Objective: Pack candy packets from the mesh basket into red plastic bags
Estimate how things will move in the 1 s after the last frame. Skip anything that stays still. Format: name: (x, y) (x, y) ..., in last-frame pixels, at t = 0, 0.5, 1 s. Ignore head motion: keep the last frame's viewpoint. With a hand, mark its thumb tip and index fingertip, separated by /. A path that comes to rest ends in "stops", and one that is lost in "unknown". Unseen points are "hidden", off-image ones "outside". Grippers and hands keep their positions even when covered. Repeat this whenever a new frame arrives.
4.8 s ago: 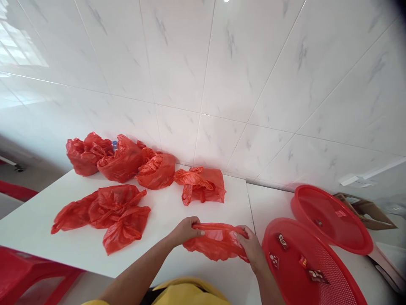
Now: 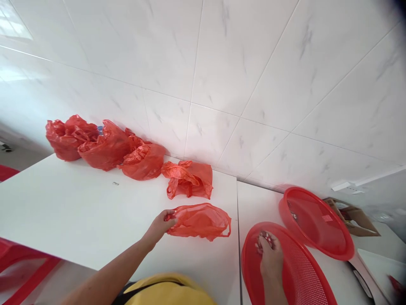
bunch of small candy packets: (264, 241) (189, 223) (186, 215)
right hand: (260, 236)/(263, 232) (215, 221)/(212, 218) (214, 228)/(219, 218)

